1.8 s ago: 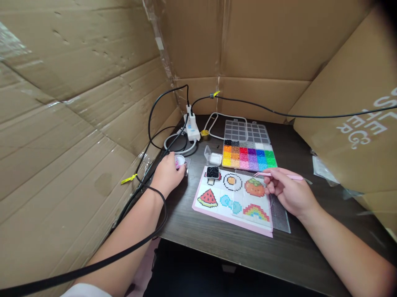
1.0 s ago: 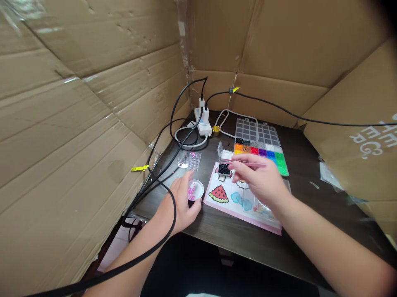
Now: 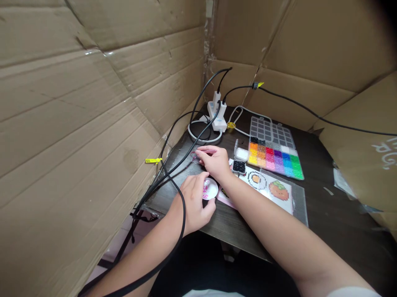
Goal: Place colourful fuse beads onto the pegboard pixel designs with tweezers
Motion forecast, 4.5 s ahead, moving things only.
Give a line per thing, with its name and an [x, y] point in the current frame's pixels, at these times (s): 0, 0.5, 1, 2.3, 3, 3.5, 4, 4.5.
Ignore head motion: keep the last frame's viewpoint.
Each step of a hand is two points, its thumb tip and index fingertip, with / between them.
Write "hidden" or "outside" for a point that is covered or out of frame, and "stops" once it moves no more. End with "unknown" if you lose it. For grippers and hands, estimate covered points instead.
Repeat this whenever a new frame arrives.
pink tweezers: [205, 152] [206, 152] [206, 152] [273, 150] [293, 159] [302, 166] [298, 168] [296, 168]
left hand: [210, 196]/[213, 176] [210, 196]/[212, 175] [211, 196]/[213, 176] [215, 193]/[216, 177] [214, 197]/[215, 180] [177, 168]/[180, 155] [169, 162]/[173, 161] [178, 163]/[173, 155]
right hand: [196, 150]/[195, 151] [195, 151]/[195, 151] [195, 151]/[195, 151] [261, 146]/[262, 146] [285, 153]/[288, 154] [292, 161]/[296, 162] [289, 161]/[292, 163] [287, 160]/[289, 163]

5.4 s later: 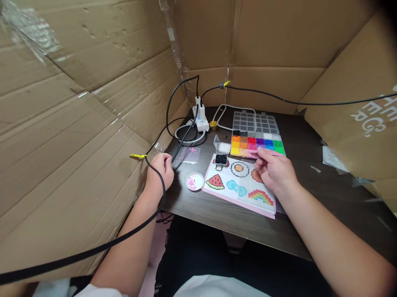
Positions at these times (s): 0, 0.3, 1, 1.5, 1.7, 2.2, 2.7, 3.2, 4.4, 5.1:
small round dish of pink beads: [195, 181] [195, 181] [195, 181] [195, 181] [195, 181] [195, 181] [195, 181] hidden [192, 169] [192, 158]
left hand: [169, 159]/[172, 161] [193, 154]/[196, 157] [223, 137]/[224, 142] [222, 137]/[224, 143] [222, 137]/[224, 142] [221, 135]/[222, 135] [224, 144]/[224, 141] [215, 186]/[217, 168] [195, 173]/[194, 162] [194, 161]/[191, 152]

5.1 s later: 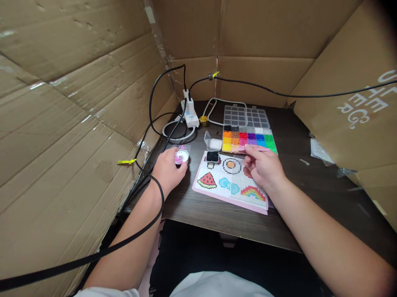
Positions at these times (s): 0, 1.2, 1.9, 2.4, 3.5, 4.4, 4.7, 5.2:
left hand: [184, 161]/[180, 151] [185, 169]/[180, 157] [182, 183]/[169, 171] [182, 180]/[169, 169] [184, 172]/[166, 159] [172, 176]/[172, 164] [170, 171]/[172, 164] [170, 169]/[174, 167]

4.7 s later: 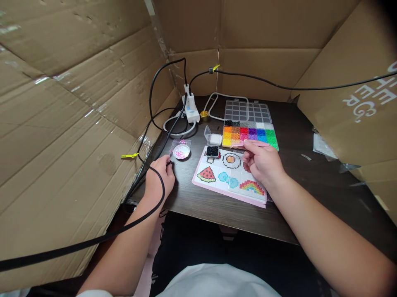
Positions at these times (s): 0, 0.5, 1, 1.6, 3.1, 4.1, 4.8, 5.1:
pink tweezers: [250, 144] [250, 143] [250, 144] [250, 144] [250, 144] [250, 144] [252, 142] [262, 138]
left hand: [170, 165]/[172, 159] [170, 162]/[174, 161] [174, 151]/[177, 149] [178, 152]/[183, 152] [176, 161]/[177, 166] [177, 153]/[179, 157] [184, 153]/[182, 162] [213, 170]/[209, 176]
right hand: [243, 140]/[246, 143] [242, 140]/[244, 143] [242, 138]/[245, 143] [242, 140]/[245, 142] [242, 140]/[245, 143] [243, 141]/[245, 143] [245, 138]/[248, 141] [256, 131]/[260, 136]

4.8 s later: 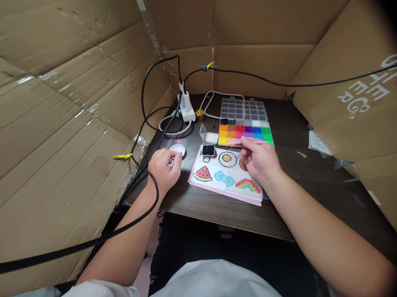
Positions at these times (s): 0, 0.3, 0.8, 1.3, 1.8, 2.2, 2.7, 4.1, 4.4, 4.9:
pink tweezers: [247, 141] [257, 136] [266, 133] [264, 134] [255, 140] [255, 139] [272, 130] [296, 121] [294, 120] [292, 121]
left hand: [179, 153]/[177, 162] [208, 169]/[204, 176] [228, 208]/[225, 182] [237, 216]/[228, 181] [241, 211]/[227, 177] [241, 208]/[227, 176] [240, 207]/[227, 175] [286, 245]/[301, 209] [274, 247]/[295, 208] [275, 246]/[294, 211]
right hand: [240, 137]/[243, 140] [251, 130]/[255, 135] [262, 126]/[264, 131] [258, 127]/[261, 131] [248, 133]/[250, 138] [248, 133]/[250, 137] [275, 124]/[273, 124] [298, 113]/[292, 118] [297, 113]/[291, 118] [293, 113]/[287, 119]

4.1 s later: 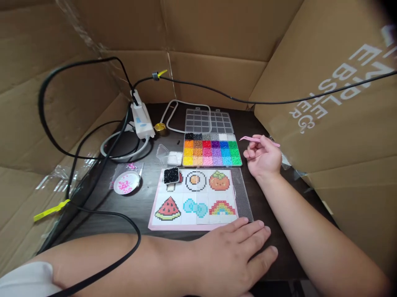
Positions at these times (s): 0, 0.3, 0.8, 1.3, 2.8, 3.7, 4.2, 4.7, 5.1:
pink tweezers: [260, 141] [258, 140] [256, 141] [255, 140] [256, 136] [229, 139] [227, 136] [223, 138] [222, 139]
left hand: outside/[276, 248] outside/[270, 245] outside/[270, 247] [251, 295]/[268, 247] [252, 296]/[268, 248] [259, 285]/[263, 244] [266, 294]/[259, 241] [261, 288]/[258, 245] [260, 266]/[262, 247]
right hand: [261, 133]/[255, 138] [259, 133]/[255, 138] [256, 132]/[252, 138] [255, 132]/[251, 138] [259, 129]/[252, 132] [221, 136]/[220, 137] [218, 136]/[217, 138] [216, 138]/[214, 135] [214, 137]/[212, 136]

